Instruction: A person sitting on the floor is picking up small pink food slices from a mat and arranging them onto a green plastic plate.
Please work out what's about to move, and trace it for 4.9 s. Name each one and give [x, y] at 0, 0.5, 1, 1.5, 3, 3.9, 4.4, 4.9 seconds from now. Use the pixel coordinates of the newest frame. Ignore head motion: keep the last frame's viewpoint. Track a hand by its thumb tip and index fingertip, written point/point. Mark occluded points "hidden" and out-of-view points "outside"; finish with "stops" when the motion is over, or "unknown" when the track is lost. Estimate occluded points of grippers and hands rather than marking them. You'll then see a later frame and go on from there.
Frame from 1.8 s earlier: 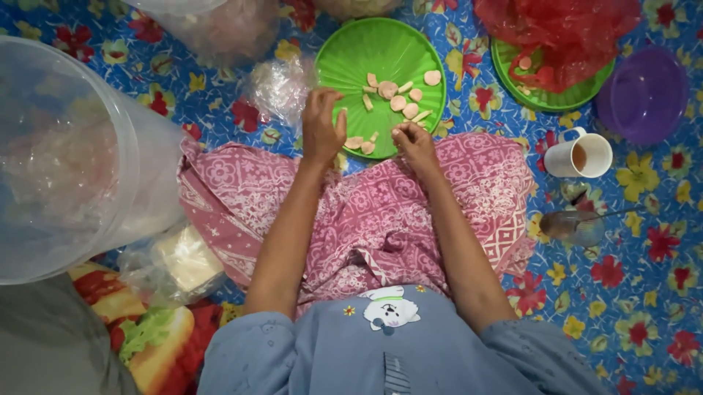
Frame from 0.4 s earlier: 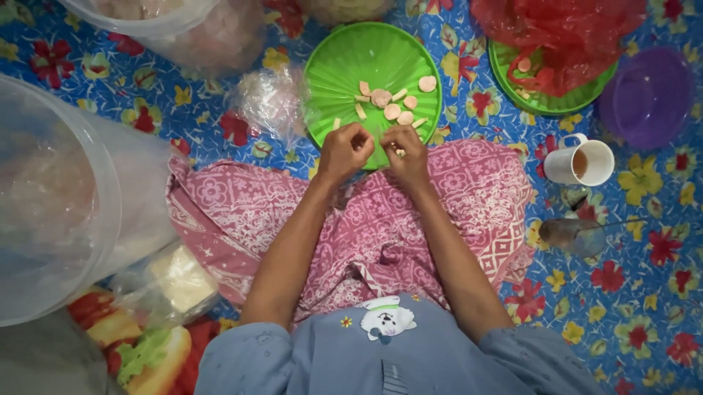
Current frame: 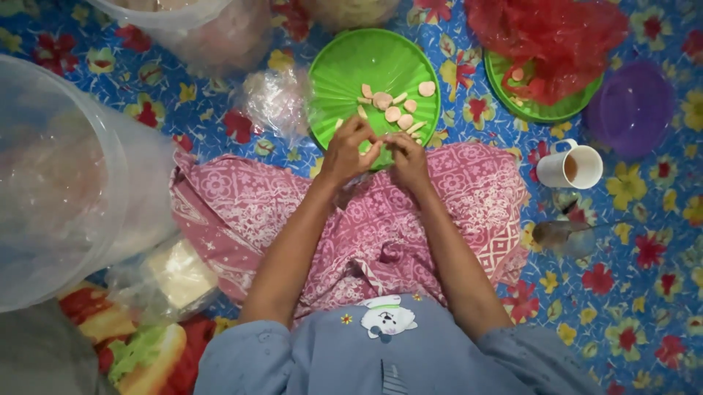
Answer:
small clear plastic bag: [380, 148] [374, 146] [377, 141] [386, 139] [375, 135] [375, 146] [377, 147] [378, 134]
round pink sausage slice: [392, 114] [392, 114] [392, 114] [392, 114] [389, 129] [379, 140] [375, 141] hidden
left hand: [377, 143]/[372, 143] [367, 145]/[371, 128] [368, 147]/[371, 113] [379, 151]/[385, 131] [367, 140]/[371, 124] [372, 148]/[373, 131] [378, 151]/[382, 131] [373, 144]/[378, 123]
right hand: [391, 146]/[381, 142] [395, 146]/[394, 151] [395, 146]/[389, 144] [395, 153]/[385, 143] [394, 128]/[401, 122] [390, 137]/[390, 131] [387, 139]/[388, 135] [414, 123]/[417, 117]

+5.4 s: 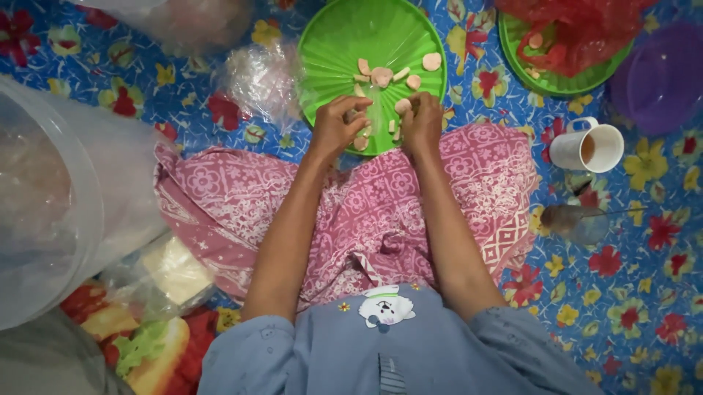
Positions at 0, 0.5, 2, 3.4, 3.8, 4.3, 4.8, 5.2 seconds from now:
small clear plastic bag: [372, 117] [373, 121] [368, 106] [372, 126] [372, 124] [369, 121] [364, 130] [362, 133]
round pink sausage slice: [403, 106] [386, 113] [359, 107] hidden hidden hidden hidden hidden
round pink sausage slice: [381, 77] [381, 77] [382, 79] [379, 122] [375, 122] [372, 117] hidden hidden
left hand: [370, 125]/[373, 103] [370, 129]/[373, 108] [367, 115]/[365, 97] [375, 132]/[376, 105] [380, 133]/[376, 91] [360, 113]/[363, 83] [375, 121]/[363, 101] [366, 123]/[366, 114]
right hand: [405, 116]/[408, 106] [390, 117]/[396, 106] [380, 98]/[388, 70] [386, 120]/[391, 116] [386, 118]/[388, 114] [395, 116]/[396, 113] [386, 120]/[386, 117] [372, 129]/[383, 111]

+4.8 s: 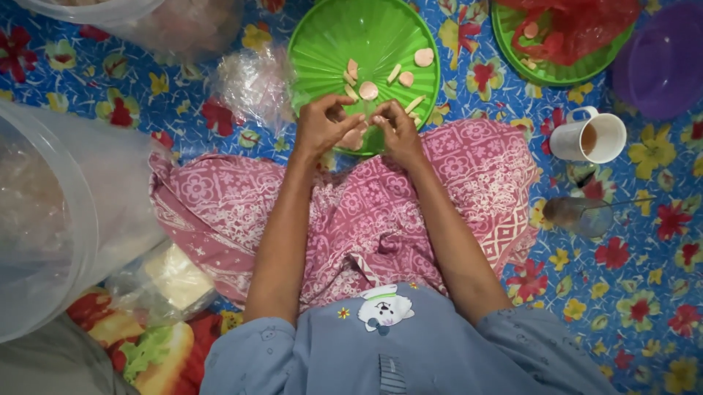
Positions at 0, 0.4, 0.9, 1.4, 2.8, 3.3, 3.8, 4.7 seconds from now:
small clear plastic bag: [355, 129] [353, 133] [356, 135] [350, 139] [474, 80] stops
small clear plastic bag: hidden hidden hidden hidden hidden hidden [219, 77] [344, 136]
left hand: [364, 119]/[352, 101] [356, 122]/[356, 113] [360, 128]/[356, 124] [350, 115]/[348, 126] [264, 110]/[253, 91] [252, 102]/[254, 102] [220, 91]/[220, 91] [335, 115]/[337, 108]
right hand: [375, 118]/[375, 115] [362, 127]/[372, 109] [363, 132]/[363, 127] [364, 136]/[369, 140] [403, 116]/[403, 101] [400, 119]/[399, 107] [397, 122]/[397, 110] [365, 144]/[365, 117]

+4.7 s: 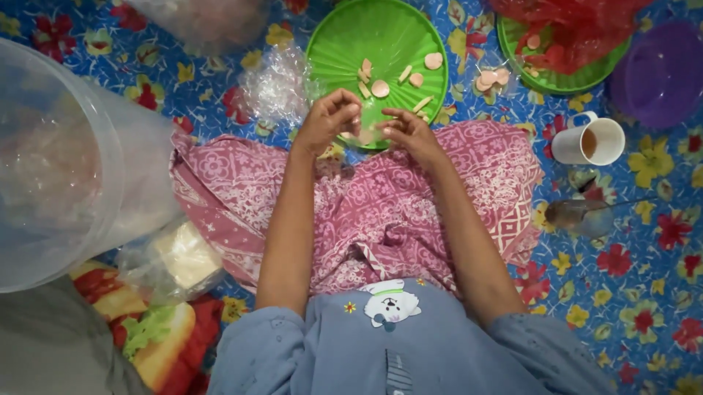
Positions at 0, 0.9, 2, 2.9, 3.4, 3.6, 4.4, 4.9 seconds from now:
small clear plastic bag: [364, 127] [382, 117] [383, 128] [385, 133] [379, 124] stops
left hand: [357, 105]/[359, 100] [381, 125]/[374, 87] [388, 119]/[381, 115] [377, 123]/[372, 125] [370, 114]/[376, 99] [377, 113]/[380, 100] [377, 106]/[375, 93] [377, 114]/[375, 98]
right hand: [385, 136]/[386, 110] [398, 115]/[400, 109] [388, 120]/[391, 120] [392, 122]/[386, 125] [402, 131]/[394, 123] [404, 129]/[397, 122] [438, 100]/[436, 96] [422, 111]/[425, 107]

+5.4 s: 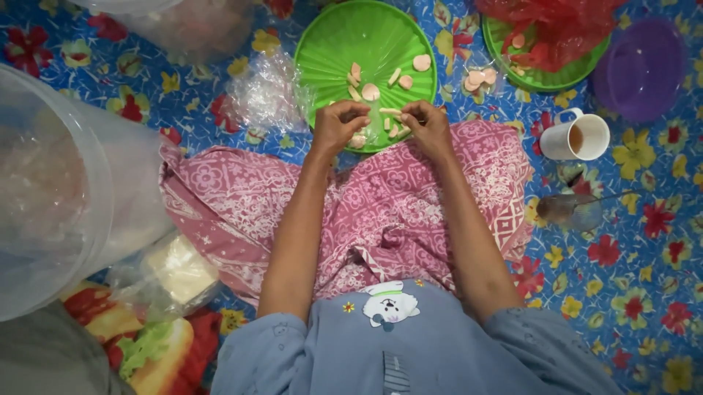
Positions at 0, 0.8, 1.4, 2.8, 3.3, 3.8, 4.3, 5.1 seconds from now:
pale yellow food stick: [394, 77] [394, 77] [394, 77] [389, 93] [382, 112] [378, 116] hidden hidden
left hand: [369, 122]/[367, 106] [372, 124]/[375, 111] [380, 119]/[382, 105] [366, 108]/[363, 86] [370, 127]/[375, 103] [371, 126]/[369, 102] [371, 123]/[371, 97] [374, 120]/[373, 88]
right hand: [399, 122]/[400, 115] [398, 123]/[399, 116] [398, 113]/[398, 97] [390, 102]/[396, 87] [387, 114]/[383, 107] [383, 119]/[381, 113] [387, 114]/[385, 107] [390, 112]/[387, 103]

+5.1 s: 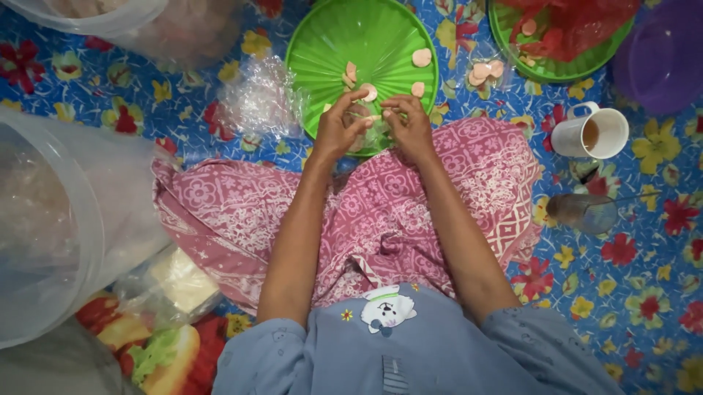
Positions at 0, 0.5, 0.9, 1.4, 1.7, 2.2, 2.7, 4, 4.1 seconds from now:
pale yellow food stick: hidden hidden hidden hidden hidden [402, 130] [378, 117] [372, 120] hidden
left hand: [369, 122]/[367, 90] [367, 121]/[371, 96] [357, 121]/[366, 102] [366, 120]/[371, 110] [372, 125]/[376, 106] [372, 117]/[372, 103] [368, 119]/[366, 108] [372, 128]/[373, 110] [371, 129]/[373, 110]
right hand: [386, 112]/[383, 103] [371, 133]/[374, 125] [376, 124]/[381, 119] [378, 122]/[381, 118] [377, 125]/[380, 118] [394, 100]/[385, 102] [386, 127]/[390, 116] [378, 125]/[380, 104] [383, 120]/[383, 99]

